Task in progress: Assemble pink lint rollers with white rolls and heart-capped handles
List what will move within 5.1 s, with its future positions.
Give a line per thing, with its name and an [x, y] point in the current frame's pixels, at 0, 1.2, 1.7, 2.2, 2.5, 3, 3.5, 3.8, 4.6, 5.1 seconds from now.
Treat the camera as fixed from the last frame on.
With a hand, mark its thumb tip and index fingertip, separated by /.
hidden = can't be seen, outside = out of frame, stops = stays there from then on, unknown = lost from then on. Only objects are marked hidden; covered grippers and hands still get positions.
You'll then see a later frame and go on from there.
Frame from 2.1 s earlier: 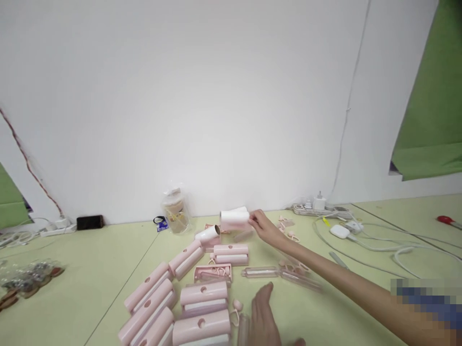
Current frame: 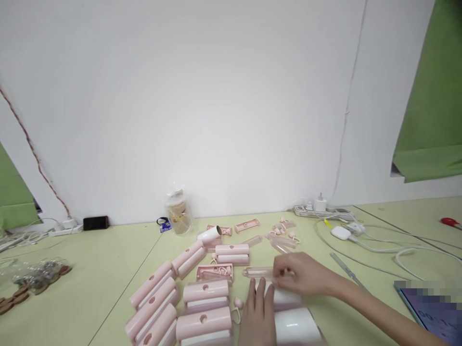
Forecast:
white lint roll: [209, 235] [343, 288] [331, 276] [284, 317] outside [309, 342] [302, 345] [304, 345] outside outside
white lint roll: [296, 327] [280, 306] [276, 299] [270, 300] stops
white lint roll: [283, 293] [272, 280] [267, 274] stops
translucent pink roller cover: [212, 243] [349, 314] [324, 295] stops
translucent pink roller cover: hidden [285, 323] [283, 317] [279, 315] [275, 314] stops
translucent pink roller cover: [285, 305] hidden [268, 283] stops
round pink end cap: hidden hidden hidden hidden hidden [307, 317] [299, 321] [301, 323] [307, 329] outside
left hand: outside/[271, 285] [279, 323]/[268, 285] [281, 320]/[265, 279] [287, 308]/[276, 297] outside outside/[286, 293] outside/[285, 293] outside/[285, 295] outside/[329, 338] outside
right hand: [273, 274]/[274, 281] [352, 297]/[339, 278] [336, 290]/[328, 271] [321, 306]/[305, 297] [327, 297]/[316, 301] [315, 333]/[291, 310] outside/[297, 328] outside/[299, 331] [315, 292]/[320, 296] [301, 292]/[312, 303]

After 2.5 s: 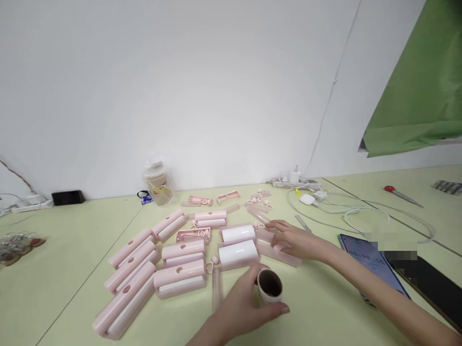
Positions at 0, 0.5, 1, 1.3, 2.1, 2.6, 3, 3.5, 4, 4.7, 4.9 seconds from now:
white lint roll: [269, 287] [264, 278] [259, 281] [260, 281] [266, 282] [277, 293] stops
round pink end cap: hidden [265, 261] [258, 264] [260, 266] [264, 270] [290, 325] hidden hidden hidden hidden hidden
left hand: [287, 308]/[275, 281] [278, 298]/[252, 246] [268, 295]/[251, 246] [269, 294]/[251, 247] [269, 295]/[280, 274] [289, 318]/[287, 295] [281, 309]/[287, 296] [287, 317]/[291, 308] [286, 321]/[289, 312] [284, 324]/[289, 317] [286, 321]/[290, 312]
right hand: [285, 247]/[276, 251] [269, 271]/[254, 257] [270, 290]/[254, 269] [274, 301]/[256, 271] [276, 244]/[280, 247] [263, 243]/[270, 251] [265, 246]/[252, 253] [265, 246]/[253, 252] [267, 248]/[257, 252] [266, 249]/[255, 256] [270, 251]/[255, 258]

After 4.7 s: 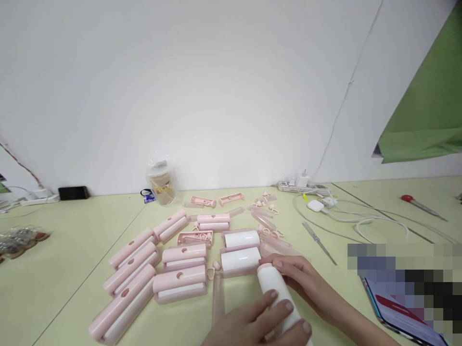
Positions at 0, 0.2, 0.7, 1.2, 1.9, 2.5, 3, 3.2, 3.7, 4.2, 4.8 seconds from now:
white lint roll: [283, 307] [282, 307] [272, 293] [271, 294] [256, 283] [253, 285] [252, 290] [255, 295] [264, 299] [262, 305] [258, 305]
pink roller housing: [232, 198] [232, 198] [232, 198] [232, 198] [228, 199] [237, 195] [278, 303] [278, 305] [285, 308] [277, 311] [275, 316]
round pink end cap: hidden hidden [288, 323] hidden hidden hidden [264, 324] [265, 333] hidden hidden hidden
left hand: [292, 345]/[297, 337] [294, 343]/[299, 333] [292, 337]/[304, 318] [262, 275]/[259, 252] [254, 266]/[251, 252] [244, 257]/[236, 252] [243, 261]/[233, 255] [246, 266]/[239, 259] [280, 291]/[251, 257] outside/[274, 294] outside/[267, 298]
right hand: [273, 260]/[260, 266] [277, 263]/[261, 269] outside/[264, 245] [270, 339]/[267, 272] [227, 201]/[226, 196] [232, 193]/[233, 188] [266, 252]/[261, 258] [267, 254]/[262, 261] [270, 257]/[264, 259] [289, 307]/[278, 311] [285, 306]/[284, 311]

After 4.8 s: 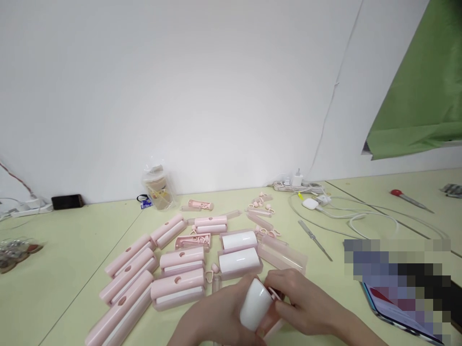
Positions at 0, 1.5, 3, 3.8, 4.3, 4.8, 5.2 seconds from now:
white lint roll: [256, 305] [280, 245] [292, 309] [256, 218] [234, 225] stops
white lint roll: [239, 261] [239, 261] [239, 261] [239, 261] [239, 261] [245, 262] [260, 262]
translucent pink roller cover: [283, 257] [283, 257] [292, 316] [255, 222] [234, 230] stops
translucent pink roller cover: [239, 273] [239, 273] [239, 273] [239, 273] [239, 273] [248, 275] [263, 274]
pink roller housing: [271, 314] [280, 231] [287, 289] [257, 210] [234, 218] stops
left hand: outside/[264, 298] [270, 298]/[255, 255] [278, 327]/[268, 281] [278, 339]/[265, 281] [290, 345]/[269, 287] [248, 275]/[254, 262] [258, 291]/[248, 253]
right hand: [282, 304]/[282, 309] [286, 233]/[281, 231] [290, 296]/[282, 287] [260, 222]/[257, 208] [235, 223]/[232, 213] [255, 256]/[262, 257] [273, 253]/[279, 254]

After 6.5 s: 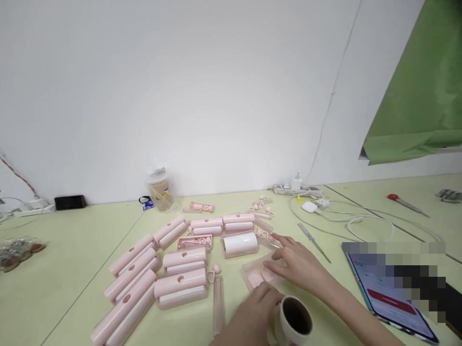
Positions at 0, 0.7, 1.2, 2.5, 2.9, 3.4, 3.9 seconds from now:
white lint roll: [293, 323] [263, 286] [263, 284] [239, 255] [241, 257] [249, 263] [255, 278]
round pink end cap: [256, 280] hidden hidden [271, 253] [263, 266] [267, 267] [270, 300]
left hand: outside/[296, 312] [265, 305]/[264, 278] [266, 304]/[262, 261] [238, 250]/[224, 235] [238, 252]/[234, 248] [242, 256]/[251, 256] [233, 253]/[250, 250]
right hand: [268, 264]/[275, 275] [271, 278]/[272, 281] [272, 287]/[257, 286] [273, 236]/[271, 248] [263, 251]/[262, 258] [273, 259]/[268, 254] [276, 286]/[272, 275]

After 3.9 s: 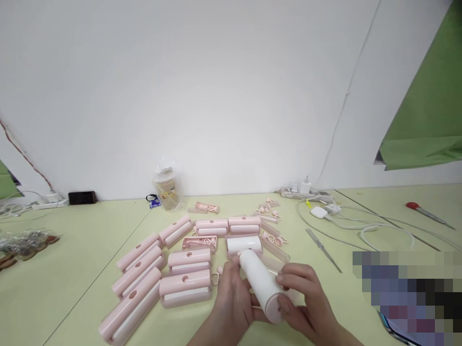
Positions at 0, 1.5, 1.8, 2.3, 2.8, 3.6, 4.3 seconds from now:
white lint roll: [261, 284] [256, 295] [257, 287] [265, 294] [263, 299] [248, 277] [259, 287]
pink roller housing: [207, 208] [207, 208] [207, 208] [226, 197] [295, 229] [273, 252] [272, 274]
round pink end cap: hidden [245, 256] [249, 261] [258, 272] hidden hidden hidden
left hand: [239, 256]/[256, 254] [235, 253]/[265, 272] [239, 258]/[267, 278] [249, 267]/[281, 292] [242, 259]/[269, 278] [228, 247]/[250, 250] [240, 257]/[273, 264]
right hand: [283, 294]/[279, 282] [267, 309]/[255, 266] [216, 200]/[215, 196] [232, 200]/[231, 197] [303, 245]/[300, 246] [279, 268]/[273, 244] [282, 285]/[272, 264]

